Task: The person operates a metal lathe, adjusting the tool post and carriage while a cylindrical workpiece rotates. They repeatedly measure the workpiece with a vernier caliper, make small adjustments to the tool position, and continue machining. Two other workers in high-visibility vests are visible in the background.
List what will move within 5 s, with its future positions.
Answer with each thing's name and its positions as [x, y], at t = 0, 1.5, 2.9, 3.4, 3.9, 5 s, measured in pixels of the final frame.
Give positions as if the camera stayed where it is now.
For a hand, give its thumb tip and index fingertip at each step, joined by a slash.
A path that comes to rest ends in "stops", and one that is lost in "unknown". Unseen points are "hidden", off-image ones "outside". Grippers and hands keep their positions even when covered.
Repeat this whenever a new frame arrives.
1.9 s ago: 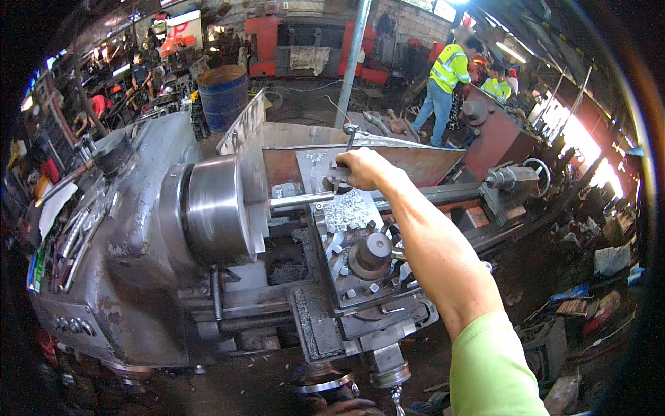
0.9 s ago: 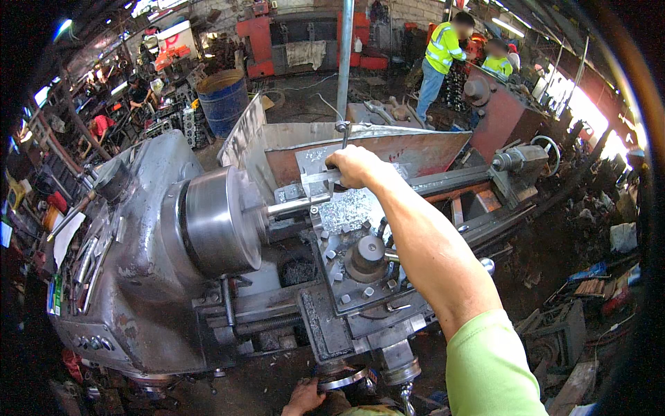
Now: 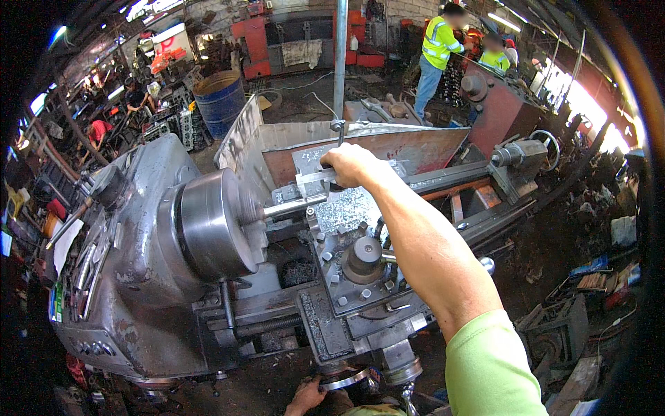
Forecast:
vernier caliper: [317, 177] [276, 372] hidden hidden hidden hidden
chrome cross-slide crank handle: [408, 395] [408, 395] [408, 395] [390, 383] [402, 384] [417, 382]
lathe carriage with tool post: [362, 266] [362, 266] [362, 266] [362, 266] [344, 255] [380, 250]
left hand: [328, 390]/[317, 375] [297, 399]/[269, 382] [292, 390]/[283, 378] [367, 380]/[356, 380] [368, 372]/[366, 376] [343, 381]/[341, 379]
right hand: [343, 177]/[327, 166] [274, 391]/[266, 366] [420, 388]/[420, 393] [389, 402]/[374, 408] [409, 387]/[414, 385] [450, 363]/[452, 362]

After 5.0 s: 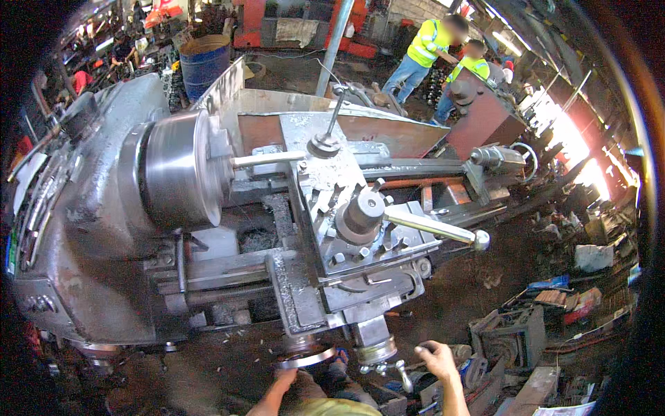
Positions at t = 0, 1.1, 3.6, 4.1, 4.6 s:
round steel carriage handwheel: [306, 359] [281, 359] [316, 353] stops
lathe carriage with tool post: [356, 224] [295, 222] [366, 214] stops
left hand: [301, 364]/[299, 362] [267, 362]/[261, 362] [326, 394]/[314, 398] [308, 390]/[292, 393] [286, 361]/[269, 363]
right hand: [417, 350]/[419, 349] [444, 311]/[445, 308] unknown

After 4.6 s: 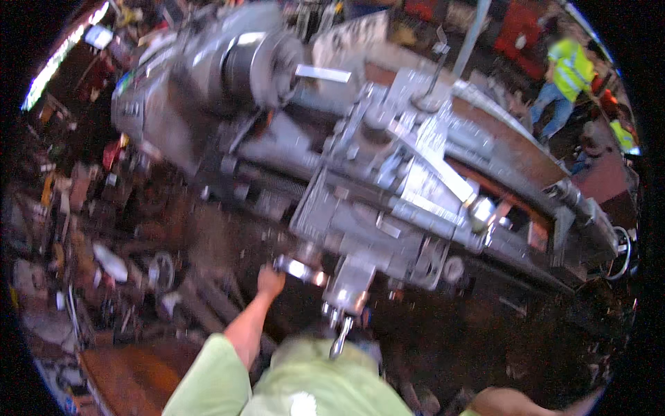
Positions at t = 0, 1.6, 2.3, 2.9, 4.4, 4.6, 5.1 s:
round steel carriage handwheel: [301, 270] [305, 283] [302, 273] stops
chrome cross-slide crank handle: [339, 320] [335, 321] [345, 327] [342, 330] [340, 331] [342, 333] [348, 340]
lathe carriage with tool post: [374, 140] [390, 163] [365, 138] [369, 141] stops
left hand: [285, 269]/[273, 262] [335, 306]/[334, 310] [288, 281]/[290, 269] [285, 277]/[284, 272] stops
right hand: [576, 397]/[597, 374] [339, 335]/[346, 324] [349, 339]/[356, 332] [342, 346]/[343, 354] [359, 328]/[369, 319] [362, 329]/[368, 320] [366, 330]/[366, 324]

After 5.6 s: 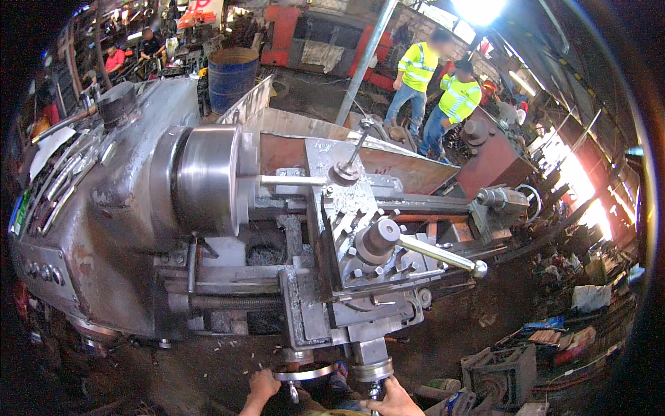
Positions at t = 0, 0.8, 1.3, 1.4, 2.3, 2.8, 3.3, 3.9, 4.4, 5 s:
lathe carriage with tool post: [372, 248] [363, 250] [368, 250] [370, 250] [370, 250] [364, 251] [360, 255] stops
left hand: [278, 381]/[271, 376] [276, 378]/[269, 374] [274, 376]/[269, 371] [274, 376]/[270, 371] [290, 379]/[291, 369] [276, 379]/[269, 374] [274, 377]/[267, 373] stops

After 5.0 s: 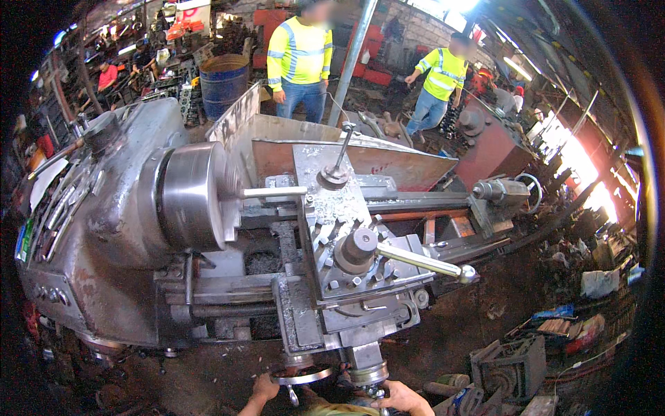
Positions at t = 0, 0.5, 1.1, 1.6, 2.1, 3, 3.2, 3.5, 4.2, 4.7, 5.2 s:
round steel carriage handwheel: [301, 374] [301, 375] [302, 375] [302, 375] [300, 374] [300, 374] [301, 374] [301, 374] [299, 373] [294, 375] [286, 376]
lathe carriage with tool post: [353, 256] [353, 255] [356, 254] [354, 255] [350, 253] [348, 254] [348, 253] [348, 252] [335, 248] [290, 245] [267, 246]
left hand: [278, 381]/[269, 373] [276, 377]/[270, 374] [278, 377]/[272, 372] [278, 377]/[272, 372] [277, 378]/[272, 374] [279, 377]/[276, 370] [279, 377]/[275, 369] [280, 377]/[279, 370] [279, 376]/[273, 368] [269, 382]/[269, 370] [292, 378]/[288, 373]
right hand: [371, 403]/[371, 388] [369, 405]/[370, 387] [371, 405]/[373, 387] [371, 405]/[371, 388] [370, 404]/[371, 388] [370, 405]/[371, 388] [370, 405]/[370, 389] [370, 404]/[371, 388] [367, 404]/[369, 388] [401, 365]/[399, 355] [427, 303]/[433, 291]

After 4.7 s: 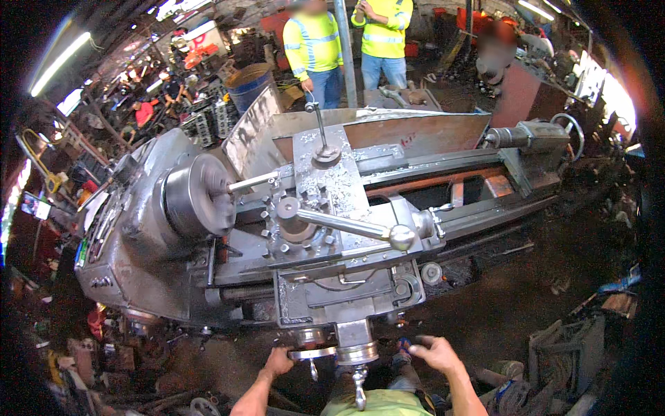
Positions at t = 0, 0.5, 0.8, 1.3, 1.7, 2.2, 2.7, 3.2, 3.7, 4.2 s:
vernier caliper: hidden hidden hidden hidden hidden hidden hidden [245, 327] [445, 274] [299, 143]
lathe carriage with tool post: [296, 227] [266, 230] [280, 230] [297, 226] stops
left hand: [291, 359]/[294, 348] [313, 356]/[311, 352] [312, 359]/[295, 348] [182, 322]/[170, 317] [93, 248]/[84, 244] [93, 243]/[87, 236] [81, 257]/[77, 251] [269, 380]/[275, 383] [397, 340]/[390, 325] [239, 171]/[237, 162]
right hand: [413, 350]/[418, 339] [455, 279]/[464, 265] [448, 277]/[454, 274] [452, 314]/[453, 314] [454, 371]/[464, 369] [435, 376]/[444, 375] [436, 373]/[444, 371] [425, 340]/[416, 317] [453, 287]/[447, 259] [336, 153]/[338, 146]

